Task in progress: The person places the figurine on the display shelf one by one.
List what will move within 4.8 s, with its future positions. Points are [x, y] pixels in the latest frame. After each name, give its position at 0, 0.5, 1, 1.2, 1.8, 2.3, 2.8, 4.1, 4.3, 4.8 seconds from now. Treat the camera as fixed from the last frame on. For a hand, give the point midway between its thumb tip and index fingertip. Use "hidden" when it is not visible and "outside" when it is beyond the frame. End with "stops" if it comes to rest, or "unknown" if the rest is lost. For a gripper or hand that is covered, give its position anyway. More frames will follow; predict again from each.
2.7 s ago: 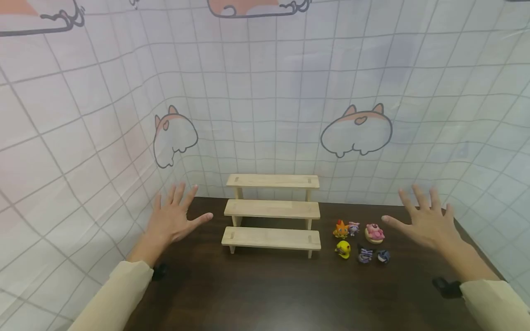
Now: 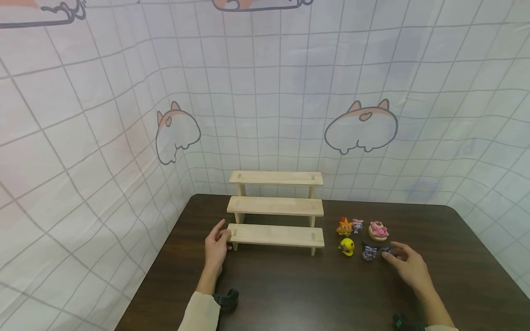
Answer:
small blue and white figurine: [386, 252] [386, 250] [390, 249] [391, 247] [390, 233] [372, 225] [344, 222] [274, 204] [265, 202] [251, 201]
right hand: [382, 243] [379, 243] [383, 242] [385, 239] [384, 227] [367, 221] [340, 219] [272, 201] [265, 199] [250, 197]

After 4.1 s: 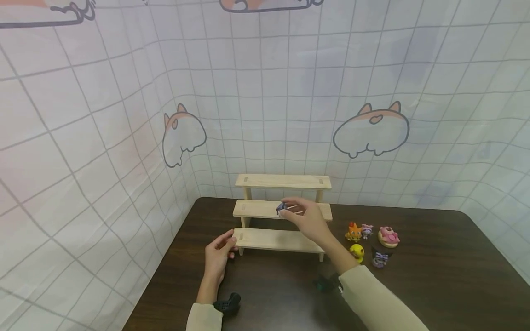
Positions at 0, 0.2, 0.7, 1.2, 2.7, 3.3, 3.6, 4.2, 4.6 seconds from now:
small blue and white figurine: [282, 208] [273, 206] [258, 205] [254, 205] stops
right hand: [279, 205] [272, 203] [257, 201] [252, 200] [249, 201] [249, 201] [249, 200] [271, 208] [310, 232]

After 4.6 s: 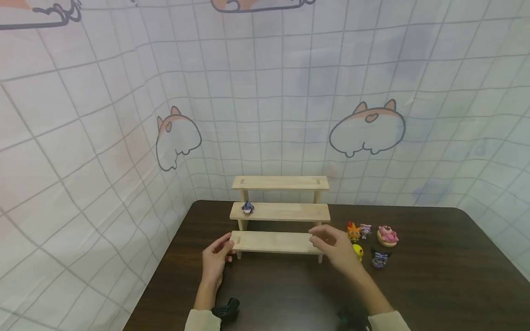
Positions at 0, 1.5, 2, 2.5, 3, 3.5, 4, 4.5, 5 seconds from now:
purple figurine with black pointed ears: [379, 258] [379, 258] [379, 258] [379, 260] [379, 259] [380, 252] [378, 242] [359, 239] [336, 245]
right hand: [308, 233] [375, 240] [374, 248] [373, 250] [373, 249] [375, 242] [373, 233] [355, 231] [332, 236]

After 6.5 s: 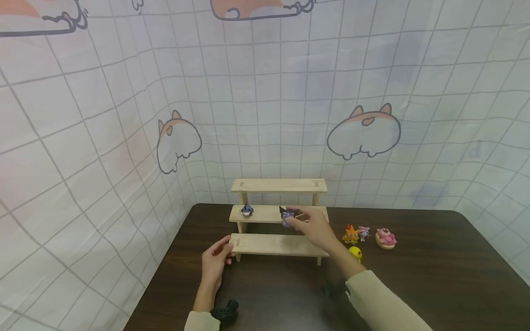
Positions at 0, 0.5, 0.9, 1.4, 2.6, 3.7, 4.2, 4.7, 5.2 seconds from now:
purple figurine with black pointed ears: [288, 217] [276, 208] [272, 208] [277, 206] stops
right hand: [284, 212] [272, 204] [270, 203] [274, 202] [274, 203] [327, 220] [350, 230] [355, 238] [352, 247]

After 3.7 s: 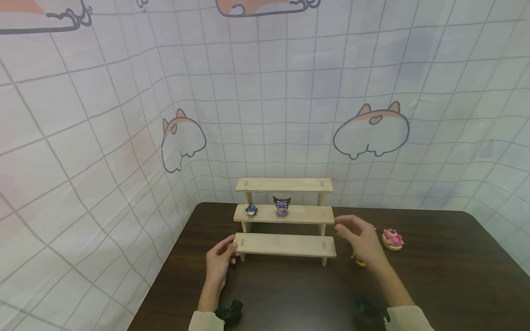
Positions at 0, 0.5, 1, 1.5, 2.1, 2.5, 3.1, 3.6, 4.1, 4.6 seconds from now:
yellow figurine: [359, 260] [359, 260] [359, 260] [359, 260] [359, 256] [359, 254] [358, 254] [360, 252] [358, 247] [353, 243]
right hand: [333, 221] [356, 231] [362, 239] [358, 248] [356, 249] [355, 247] [355, 246] [356, 244] [354, 240] [351, 235]

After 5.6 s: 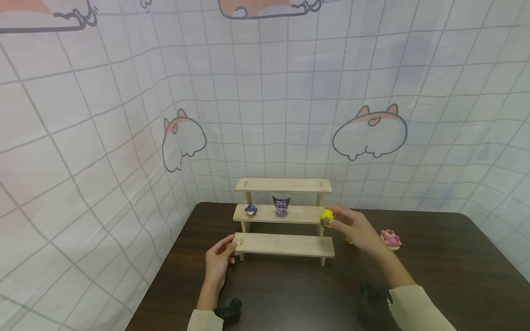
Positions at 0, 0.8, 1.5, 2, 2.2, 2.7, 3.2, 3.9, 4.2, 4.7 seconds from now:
yellow figurine: [327, 218] [313, 210] stops
right hand: [324, 212] [310, 203] [310, 205] [309, 206] [308, 206] [308, 205] [324, 208] [364, 219] [378, 220] [388, 227]

